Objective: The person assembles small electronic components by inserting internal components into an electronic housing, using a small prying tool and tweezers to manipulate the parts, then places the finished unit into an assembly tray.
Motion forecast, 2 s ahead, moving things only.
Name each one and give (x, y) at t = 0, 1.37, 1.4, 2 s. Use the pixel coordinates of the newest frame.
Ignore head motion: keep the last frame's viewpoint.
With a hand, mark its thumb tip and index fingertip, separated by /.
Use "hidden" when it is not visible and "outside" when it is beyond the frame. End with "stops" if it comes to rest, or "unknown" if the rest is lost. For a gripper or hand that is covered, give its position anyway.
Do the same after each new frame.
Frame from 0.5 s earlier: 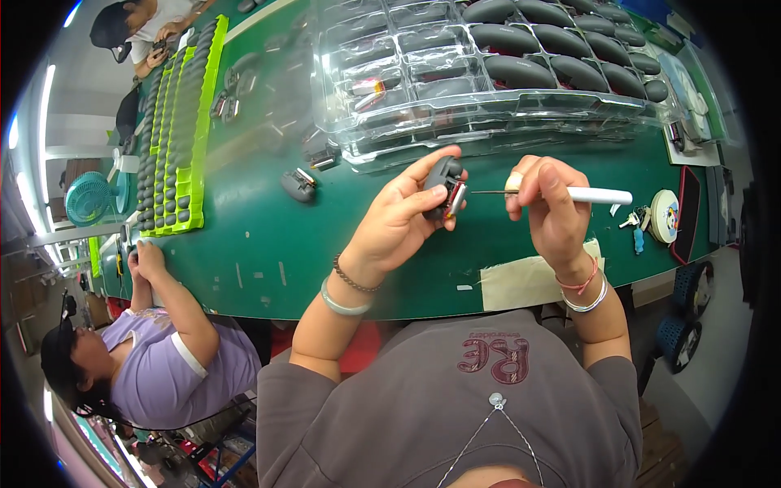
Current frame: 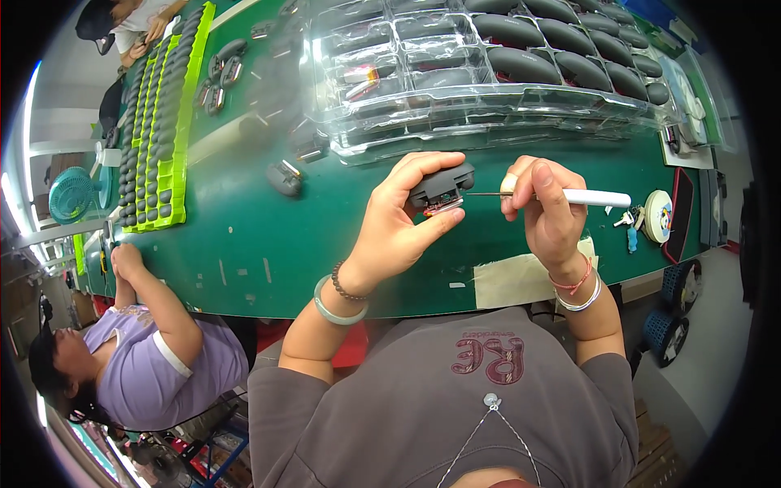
white-handled prying tool: (567, 196) (554, 186) (554, 185) (514, 181)
left hand: (462, 216)/(458, 159) (465, 226)/(470, 170) (465, 226)/(470, 171) (465, 228)/(464, 167)
right hand: (544, 166)/(515, 206) (529, 159)/(513, 205) (530, 159)/(514, 205) (509, 147)/(514, 193)

